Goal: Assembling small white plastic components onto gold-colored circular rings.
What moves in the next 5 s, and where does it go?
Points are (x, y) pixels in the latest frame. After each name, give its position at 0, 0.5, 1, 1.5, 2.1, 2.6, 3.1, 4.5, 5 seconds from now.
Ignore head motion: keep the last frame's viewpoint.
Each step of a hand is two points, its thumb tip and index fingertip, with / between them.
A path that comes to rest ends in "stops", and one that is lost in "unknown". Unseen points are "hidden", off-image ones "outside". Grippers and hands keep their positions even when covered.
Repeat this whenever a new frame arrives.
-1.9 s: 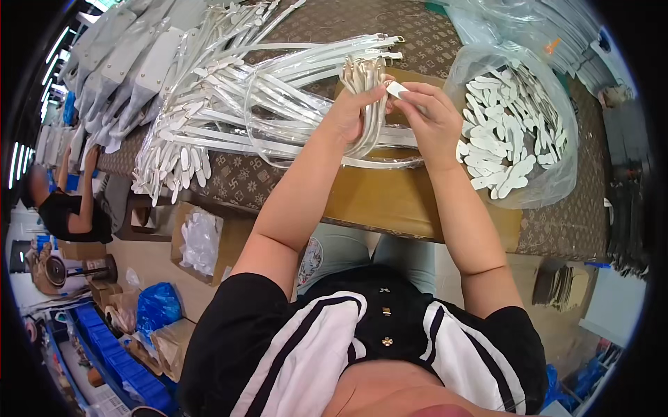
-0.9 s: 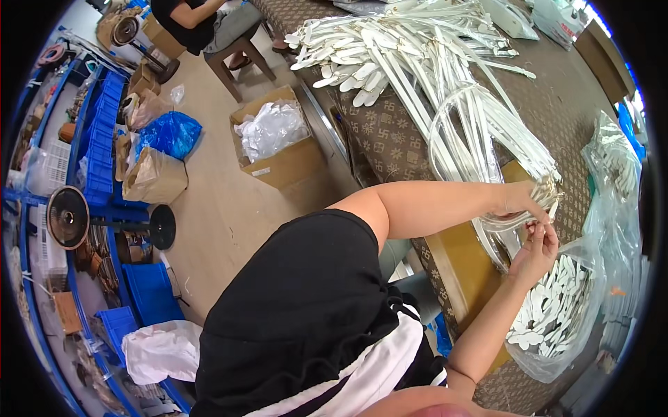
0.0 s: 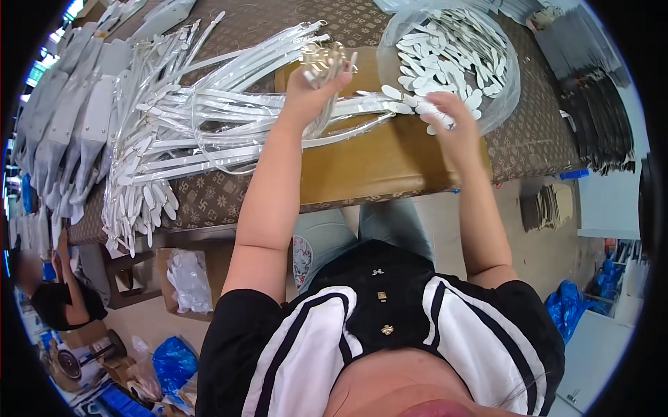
bundle of white straps with gold rings: (325, 104) (317, 76) (284, 67) (317, 82) (314, 80) (312, 83) (320, 87) (300, 90) (305, 90)
bunch of white straps with tabs attached: (350, 111) (335, 119) (312, 103) (328, 105) stops
small white oblong tab: hidden hidden hidden hidden (399, 61) (360, 36) (373, 47) (361, 57) (357, 58)
left hand: (346, 75)/(336, 63) (348, 65)/(344, 60) (302, 52)/(311, 48) (332, 50)/(336, 50) (320, 46)/(327, 48) (327, 62)/(327, 54) (342, 72)/(339, 63) (293, 43)/(308, 46) (301, 43)/(317, 48)
right hand: (428, 115)/(430, 96) (367, 131)/(382, 85) (330, 97)/(329, 61) (418, 64)/(416, 56) (402, 64)/(406, 61) (352, 53)/(347, 46) (351, 51)/(351, 50) (365, 50)/(340, 42) (362, 45)/(334, 44)

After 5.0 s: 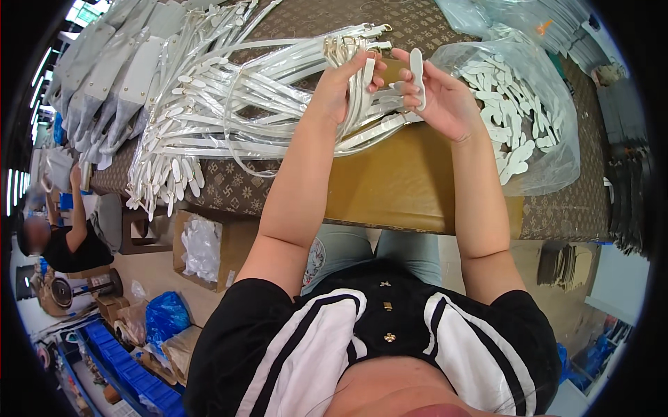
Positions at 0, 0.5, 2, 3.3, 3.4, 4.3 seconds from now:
bundle of white straps with gold rings: (356, 99) (357, 101) (373, 91) (376, 105) (375, 107) (360, 106)
small white oblong tab: (417, 78) (413, 72) (404, 62) (403, 67) (401, 67) hidden
left hand: (360, 49)/(376, 56) (364, 52)/(378, 59) (394, 62)/(391, 57) (400, 77)/(398, 70) (397, 77)/(397, 70) (372, 57)/(380, 56)
right hand: (425, 66)/(395, 57) (423, 65)/(420, 55) (410, 71)/(409, 63) (410, 75)/(407, 70) (408, 75)/(405, 70) (479, 117)/(480, 114)

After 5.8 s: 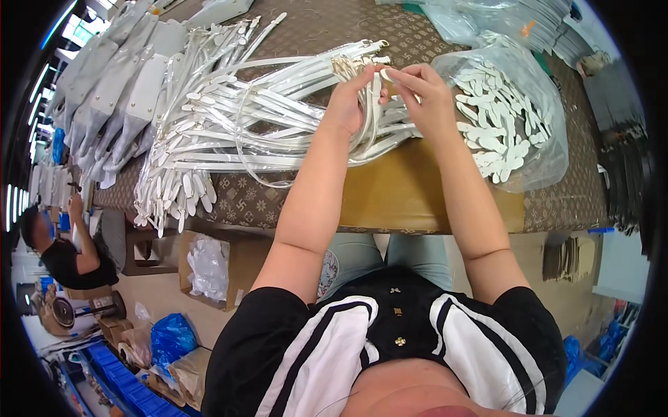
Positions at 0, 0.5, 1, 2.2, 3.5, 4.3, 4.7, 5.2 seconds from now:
small white oblong tab: hidden hidden hidden hidden (421, 79) (405, 86) (401, 79) (396, 84)
left hand: (372, 67)/(385, 70) (387, 77)/(392, 70) (384, 80)/(393, 75) (363, 67)/(371, 60) (376, 66)/(382, 72) (387, 80)/(390, 75) (393, 83)/(394, 72) (395, 92)/(398, 83)
right hand: (400, 86)/(389, 73) (399, 92)/(400, 86) (393, 94)/(396, 85) (460, 127)/(468, 122) (422, 79)/(418, 68) (409, 90)/(407, 83) (409, 89)/(411, 78) (406, 92)/(407, 86)

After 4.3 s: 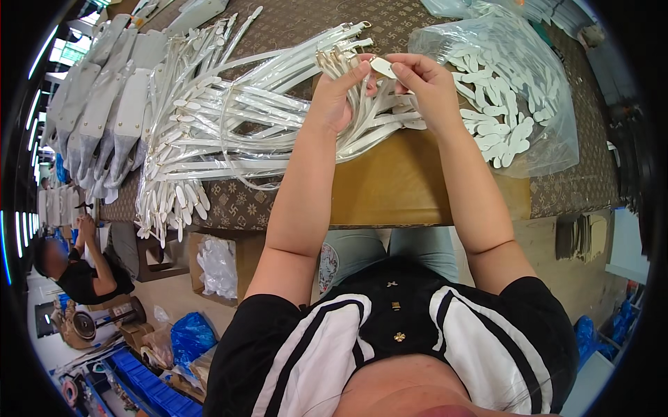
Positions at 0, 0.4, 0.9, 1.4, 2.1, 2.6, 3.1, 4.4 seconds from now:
small white oblong tab: hidden hidden hidden hidden hidden (479, 110) (409, 63) (430, 60)
left hand: (365, 65)/(369, 58) (373, 67)/(374, 54) (375, 77)/(380, 65) (375, 75)/(379, 70) (353, 51)/(373, 49) (357, 53)/(367, 54) (371, 62)/(378, 59) (372, 64)/(378, 69)
right hand: (392, 72)/(389, 65) (392, 71)/(392, 60) (389, 75)/(389, 69) (390, 73)/(390, 69) (496, 127)/(491, 114) (491, 116)/(488, 110) (409, 67)/(406, 60) (430, 39)/(403, 40)

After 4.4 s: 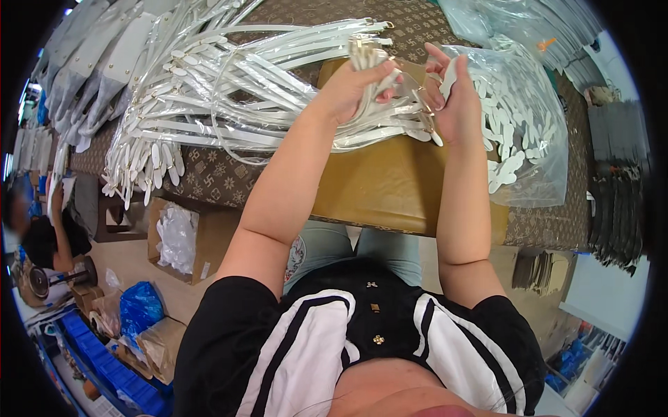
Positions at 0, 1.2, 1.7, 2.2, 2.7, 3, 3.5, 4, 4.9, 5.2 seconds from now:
bundle of white straps with gold rings: (366, 96) (359, 91) (357, 91) (351, 89) (376, 90) (373, 96) (379, 93) (373, 78) (363, 92) (361, 91)
small white oblong tab: (450, 77) (392, 64) (385, 61) (385, 63) (408, 57) (408, 59) (410, 61) hidden hidden hidden
small white oblong tab: hidden hidden hidden hidden hidden hidden hidden (468, 111) (422, 68) (413, 73)
left hand: (395, 64)/(398, 71) (387, 63)/(390, 57) (379, 60)/(385, 58) (384, 65)/(387, 61) (403, 68)/(400, 61) (401, 64)/(398, 59) (404, 72)/(400, 63) (380, 41)/(395, 51) (380, 50)/(389, 50) (377, 53)/(387, 55)
right hand: (457, 58)/(430, 51) (400, 74)/(401, 62) (397, 72)/(397, 61) (398, 74)/(396, 65) (426, 72)/(424, 63) (433, 67)/(429, 61) (455, 97)/(461, 92) (459, 99)/(462, 94) (425, 68)/(419, 58) (419, 71)/(408, 65)

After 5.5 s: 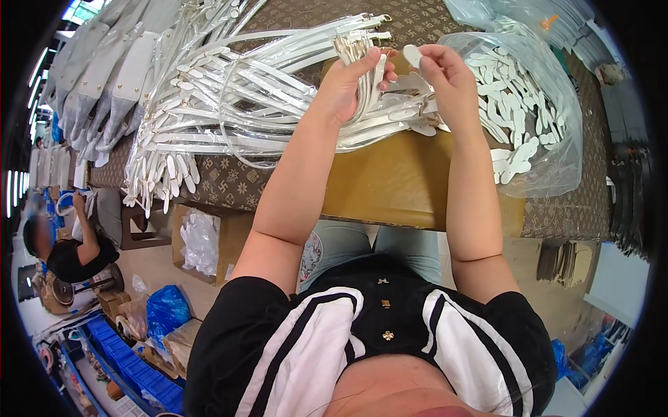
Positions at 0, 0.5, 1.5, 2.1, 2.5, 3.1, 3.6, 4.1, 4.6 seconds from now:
small white oblong tab: (415, 58) (412, 64) (393, 64) (385, 66) (391, 68) hidden hidden hidden hidden
small white oblong tab: hidden hidden hidden hidden hidden (472, 94) (461, 82) (431, 63) (426, 65)
left hand: (376, 48)/(390, 55) (377, 55)/(388, 53) (383, 64)/(392, 57) (377, 62)/(388, 54) (388, 69)/(398, 63) (372, 47)/(382, 44) (359, 38)/(381, 44) (393, 67)/(395, 68) (387, 56)/(396, 67)
right hand: (419, 63)/(414, 51) (425, 61)/(424, 50) (404, 73)/(403, 66) (399, 76)/(398, 68) (415, 70)/(412, 66) (472, 100)/(479, 93) (460, 67)/(463, 66) (425, 58)/(423, 63) (408, 61)/(410, 64)

